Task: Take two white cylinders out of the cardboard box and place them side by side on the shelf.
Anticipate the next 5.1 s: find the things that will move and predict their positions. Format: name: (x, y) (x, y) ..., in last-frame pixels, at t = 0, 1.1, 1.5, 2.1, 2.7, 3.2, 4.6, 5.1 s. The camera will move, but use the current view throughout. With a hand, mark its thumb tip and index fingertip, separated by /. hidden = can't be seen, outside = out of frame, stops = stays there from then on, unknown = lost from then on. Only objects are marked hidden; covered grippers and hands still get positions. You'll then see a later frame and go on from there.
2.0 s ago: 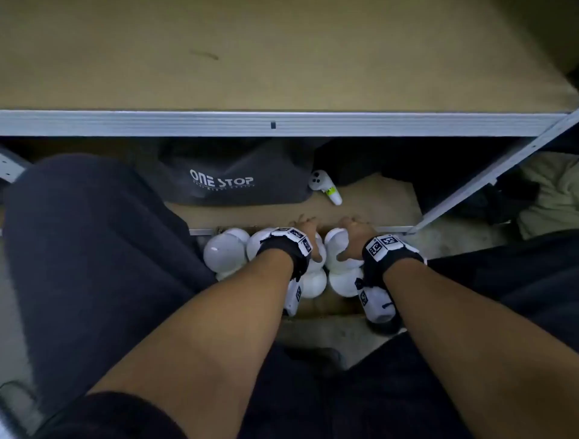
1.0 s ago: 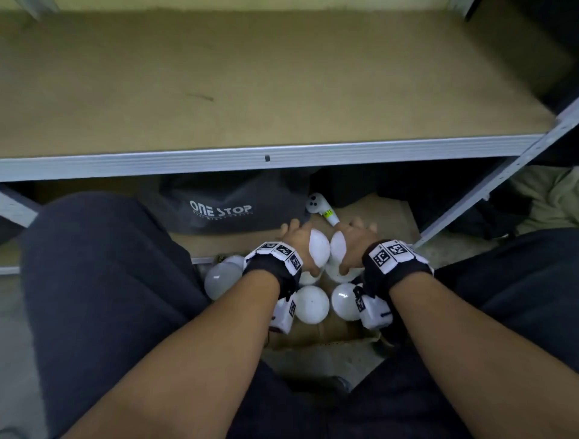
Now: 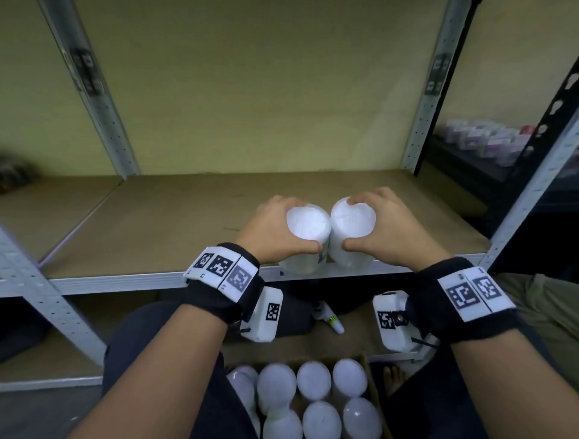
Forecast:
white cylinder: (306, 236) (305, 238) (309, 231) (325, 201) (335, 173) (336, 168) (328, 168) (328, 168)
white cylinder: (351, 232) (344, 237) (345, 230) (351, 202) (355, 176) (355, 170) (359, 166) (359, 166)
left hand: (319, 245)/(310, 205) (299, 236)/(303, 226) (305, 225)/(308, 215) (320, 193)/(323, 188) (329, 165)/(332, 165) (332, 158)/(332, 156) (262, 290)/(262, 273) (241, 400)/(241, 362)
right hand: (342, 245)/(347, 205) (351, 230)/(346, 228) (352, 223)/(345, 218) (359, 191)/(354, 190) (361, 162)/(357, 163) (361, 157)/(358, 157) (291, 274)/(293, 267) (266, 373)/(266, 344)

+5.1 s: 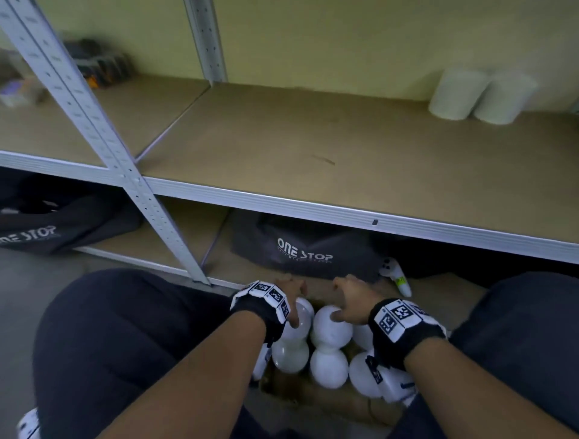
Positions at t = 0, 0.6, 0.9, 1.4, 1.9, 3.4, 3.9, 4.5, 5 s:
white cylinder: (299, 319) (302, 318) (303, 318) (321, 284) (355, 202) (376, 167) (380, 122) (379, 96) (379, 93)
white cylinder: (331, 327) (324, 329) (324, 328) (349, 288) (419, 208) (421, 171) (415, 124) (409, 96) (408, 93)
left hand: (299, 329)/(301, 295) (295, 352)/(304, 305) (295, 350)/(303, 305) (318, 317)/(326, 266) (376, 220)/(383, 154) (376, 151)/(394, 146) (379, 99)/(393, 97) (379, 73)/(388, 71) (382, 74)/(389, 66)
right hand: (330, 316)/(333, 288) (322, 349)/(321, 308) (323, 349)/(323, 308) (349, 322)/(348, 273) (424, 230)/(436, 164) (453, 165)/(436, 154) (438, 110)/(429, 108) (430, 77)/(420, 80) (422, 84)/(421, 73)

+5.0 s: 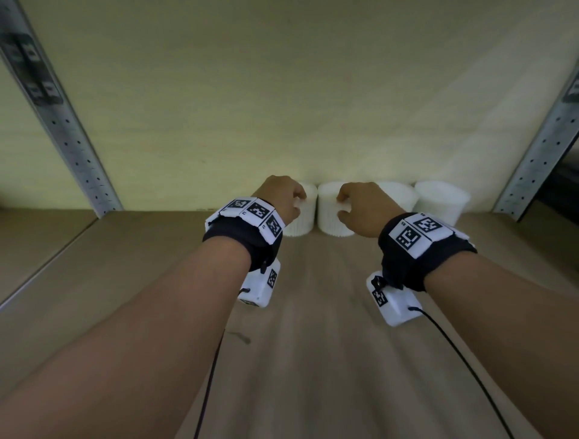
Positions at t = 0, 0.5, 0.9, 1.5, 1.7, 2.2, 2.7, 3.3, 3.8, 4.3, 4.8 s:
white cylinder: outside outside outside outside outside outside outside outside outside (313, 407) (290, 392)
white cylinder: outside outside outside outside outside outside outside outside outside outside (387, 413)
left hand: (296, 204)/(303, 192) (317, 257)/(312, 224) (359, 431)/(345, 367) outside outside outside outside outside outside outside/(324, 323) (319, 432)/(301, 328)
right hand: (343, 211)/(340, 196) (360, 273)/(357, 244) (411, 433)/(401, 381) outside outside outside outside outside outside outside/(386, 355) (364, 428)/(365, 344)

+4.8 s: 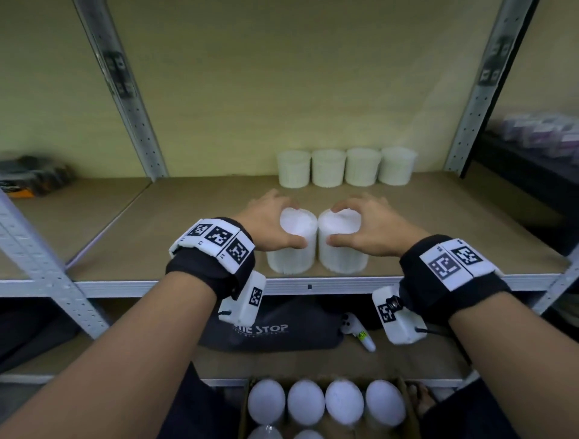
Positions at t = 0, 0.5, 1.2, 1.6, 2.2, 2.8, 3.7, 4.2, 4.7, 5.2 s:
white cylinder: (293, 241) (291, 239) (239, 200) (231, 184) (232, 170) stops
white cylinder: (342, 241) (334, 237) (273, 196) (260, 180) (258, 169) stops
white cylinder: (266, 434) (266, 434) (266, 434) (266, 434) (266, 434) (266, 434) (266, 434) (266, 434) (266, 434) outside
white cylinder: (308, 435) (308, 435) (308, 435) (308, 435) (308, 435) (308, 435) (308, 435) (308, 435) (308, 435) outside
left hand: (307, 242)/(298, 208) (288, 237)/(293, 219) (234, 197)/(239, 186) (228, 179)/(230, 171) (230, 164)/(231, 157) (237, 172)/(234, 159) (276, 331)/(271, 312) (277, 425)/(273, 408) outside/(271, 425) outside
right hand: (329, 240)/(332, 213) (337, 237)/(330, 224) (273, 195)/(269, 186) (259, 176)/(256, 170) (257, 163)/(256, 160) (263, 170)/(263, 159) (295, 320)/(296, 305) (295, 412)/(298, 393) outside/(293, 425) outside/(290, 423)

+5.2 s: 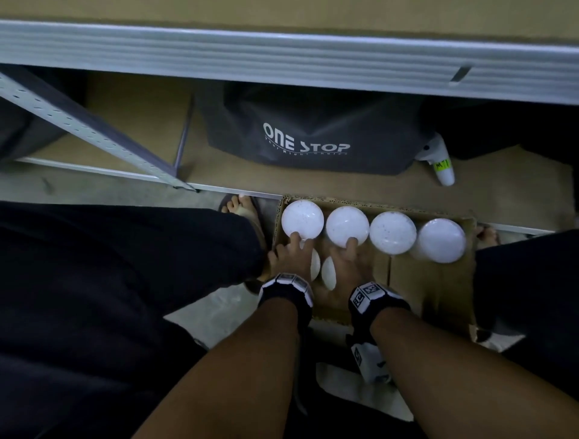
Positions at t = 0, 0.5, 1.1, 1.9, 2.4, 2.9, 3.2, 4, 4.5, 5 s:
white cylinder: (310, 264) (319, 250) (424, 178) outside outside outside outside outside outside outside
white cylinder: (331, 272) (351, 257) outside outside outside outside outside outside outside outside
left hand: (311, 291)/(308, 257) (320, 276)/(320, 224) (468, 248)/(504, 40) outside unknown
right hand: (319, 284)/(330, 246) (347, 286)/(341, 236) outside outside unknown

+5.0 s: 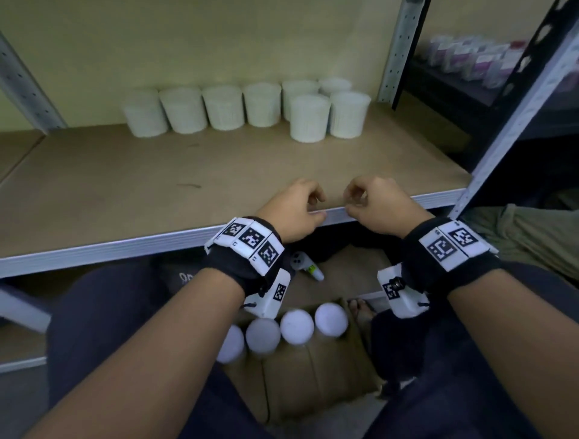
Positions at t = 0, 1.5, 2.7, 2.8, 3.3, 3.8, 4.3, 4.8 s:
white cylinder: (297, 327) (304, 331) (282, 256) (273, 242) (231, 181) (229, 181) (231, 179) (233, 149)
white cylinder: (331, 320) (325, 322) (329, 251) (325, 234) (282, 174) (274, 176) (274, 174) (269, 145)
left hand: (326, 212)/(324, 199) (298, 341)/(309, 312) (291, 280)/(286, 221) (283, 263)/(277, 201) (244, 186)/(229, 144) (241, 186)/(226, 154) (219, 173)/(225, 164) (222, 138)/(227, 132)
right hand: (348, 205)/(346, 197) (331, 333)/(321, 309) (325, 275)/(309, 218) (318, 258)/(305, 200) (265, 184)/(265, 146) (256, 180)/(261, 148) (280, 175)/(268, 154) (274, 143)/(270, 130)

